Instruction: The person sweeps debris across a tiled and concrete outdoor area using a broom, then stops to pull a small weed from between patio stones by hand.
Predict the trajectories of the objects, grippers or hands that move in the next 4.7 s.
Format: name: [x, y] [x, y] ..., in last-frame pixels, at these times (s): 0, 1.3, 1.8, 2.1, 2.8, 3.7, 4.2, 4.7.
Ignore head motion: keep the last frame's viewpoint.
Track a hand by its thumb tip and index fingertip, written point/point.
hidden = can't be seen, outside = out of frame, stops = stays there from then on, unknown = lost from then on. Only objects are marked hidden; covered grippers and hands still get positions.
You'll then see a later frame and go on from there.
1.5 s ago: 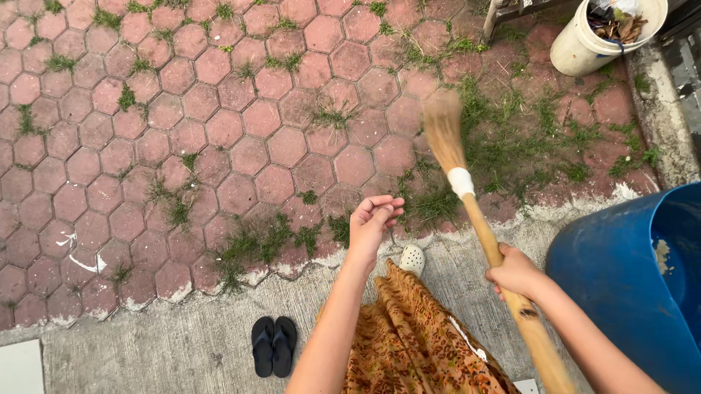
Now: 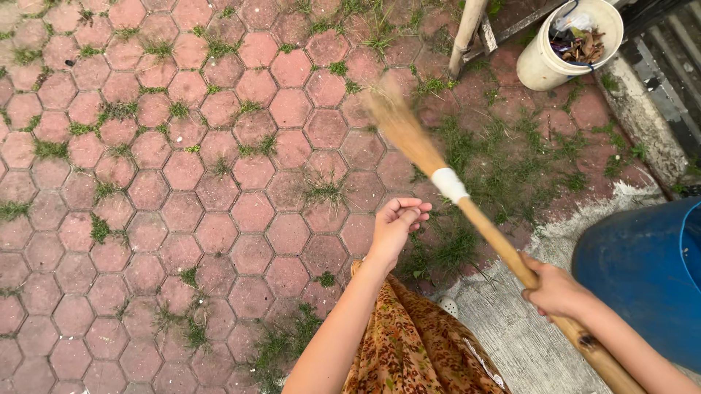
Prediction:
stick broom with bamboo handle: [469, 208] [371, 126] [366, 60] [266, 147] [216, 136] [355, 191] [173, 173] [331, 165]
left hand: [414, 209]/[418, 203] [340, 121]/[341, 115] [323, 95]/[322, 90] [277, 118]/[275, 113] [190, 160]/[189, 156] [306, 190]/[304, 195] [334, 191]/[331, 195] [332, 191]/[328, 195]
right hand: [522, 293]/[519, 250] [405, 161]/[400, 154] [417, 100]/[407, 89] [335, 151]/[322, 147] [248, 133]/[251, 133] [323, 126]/[326, 142] [219, 138]/[210, 142] [321, 107]/[318, 123]

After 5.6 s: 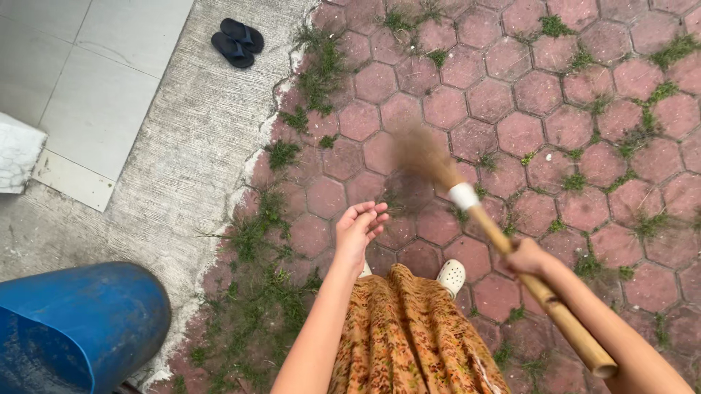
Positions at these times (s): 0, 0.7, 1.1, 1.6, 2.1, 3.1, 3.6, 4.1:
stick broom with bamboo handle: [479, 214] [566, 243] [573, 159] [509, 142] [421, 73] [386, 34] outside outside
left hand: [372, 212]/[373, 206] [492, 210]/[493, 203] [476, 205]/[475, 196] [446, 147]/[445, 141] [422, 59]/[423, 54] outside outside outside
right hand: [504, 266]/[502, 251] [618, 303]/[602, 283] [609, 236]/[607, 214] [529, 177]/[528, 171] [472, 127]/[465, 113] [424, 62]/[421, 68] [486, 29]/[475, 22] outside

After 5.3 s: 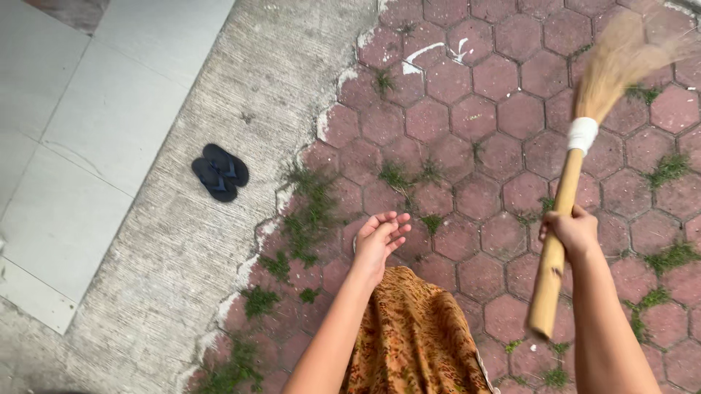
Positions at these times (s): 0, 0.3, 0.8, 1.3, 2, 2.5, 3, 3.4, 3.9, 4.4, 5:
stick broom with bamboo handle: [574, 160] [347, 157] [527, 122] [346, 98] [450, 13] outside outside outside outside outside outside
left hand: [393, 222]/[395, 217] [374, 168]/[377, 163] [362, 140]/[365, 135] [381, 87]/[382, 81] outside outside outside outside outside outside outside
right hand: [541, 218]/[546, 209] [379, 221]/[378, 208] [496, 173]/[507, 167] [376, 137]/[376, 139] [469, 76]/[473, 64] [548, 31]/[550, 38] outside outside outside outside outside

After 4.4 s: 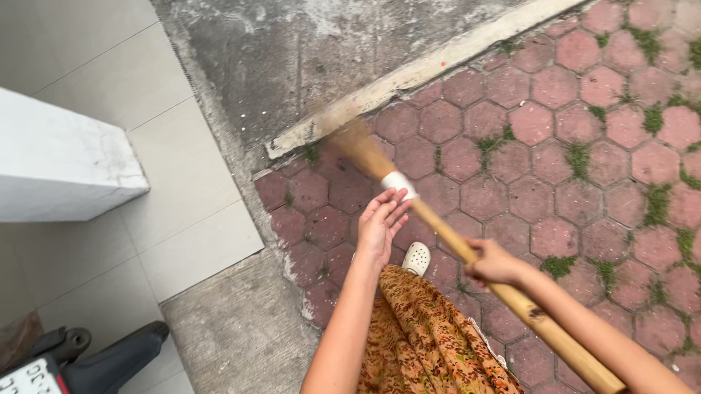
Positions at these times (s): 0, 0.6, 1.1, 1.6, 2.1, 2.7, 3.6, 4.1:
stick broom with bamboo handle: [422, 208] [574, 93] [522, 96] [491, 206] [443, 2] [479, 166] [560, 102] outside
left hand: [391, 204]/[394, 192] [416, 155]/[419, 146] [446, 84]/[455, 79] [444, 66]/[455, 68] [412, 35]/[423, 36] [458, 42]/[469, 45] outside outside
right hand: [472, 272]/[464, 239] [583, 162]/[590, 140] [508, 156]/[518, 140] [444, 208]/[445, 214] [402, 65]/[423, 57] [447, 154]/[446, 157] [518, 90]/[516, 97] outside

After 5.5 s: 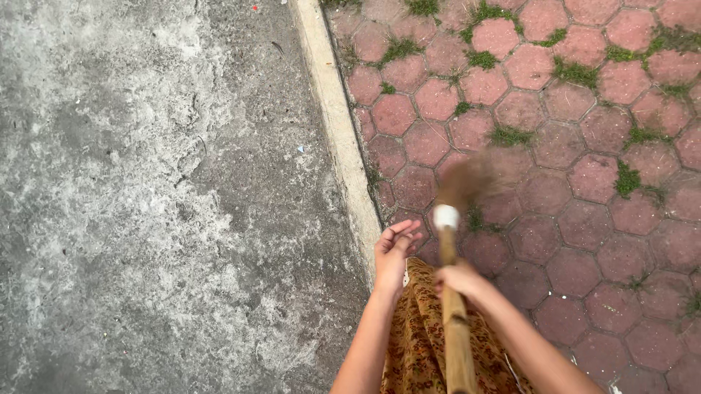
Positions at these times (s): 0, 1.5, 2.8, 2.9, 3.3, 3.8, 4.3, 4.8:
stick broom with bamboo handle: [447, 236] [410, 202] [587, 171] [581, 172] outside [618, 159] outside outside
left hand: [406, 234]/[410, 221] [381, 226]/[383, 214] [681, 183]/[694, 174] [695, 179]/outside outside [682, 176]/[700, 168] outside outside
right hand: [435, 277]/[439, 270] [424, 254]/[424, 233] [625, 249]/[607, 229] [635, 252]/[614, 225] outside [628, 237]/[622, 220] outside outside

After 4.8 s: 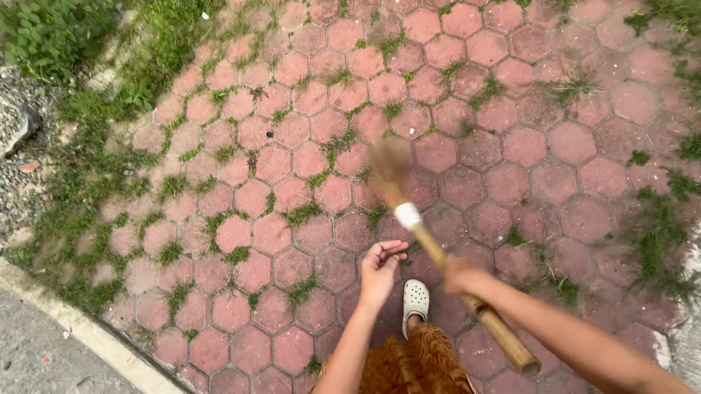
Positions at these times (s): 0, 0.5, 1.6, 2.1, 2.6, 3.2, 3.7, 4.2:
stick broom with bamboo handle: [421, 232] [433, 179] [248, 122] [194, 102] [234, 57] [158, 83] [101, 164] [94, 172]
left hand: [394, 258]/[398, 244] [381, 218]/[381, 205] [216, 171]/[209, 158] [197, 81]/[187, 71] [196, 77]/[187, 66] [191, 92]/[179, 77] [135, 144]/[129, 142] [134, 149]/[126, 145]
right hand: [453, 280]/[453, 267] [492, 227]/[481, 203] [281, 148]/[282, 142] [255, 92]/[247, 90] [267, 62]/[268, 60] [204, 91]/[204, 88] [145, 148]/[147, 149] [139, 147]/[139, 148]

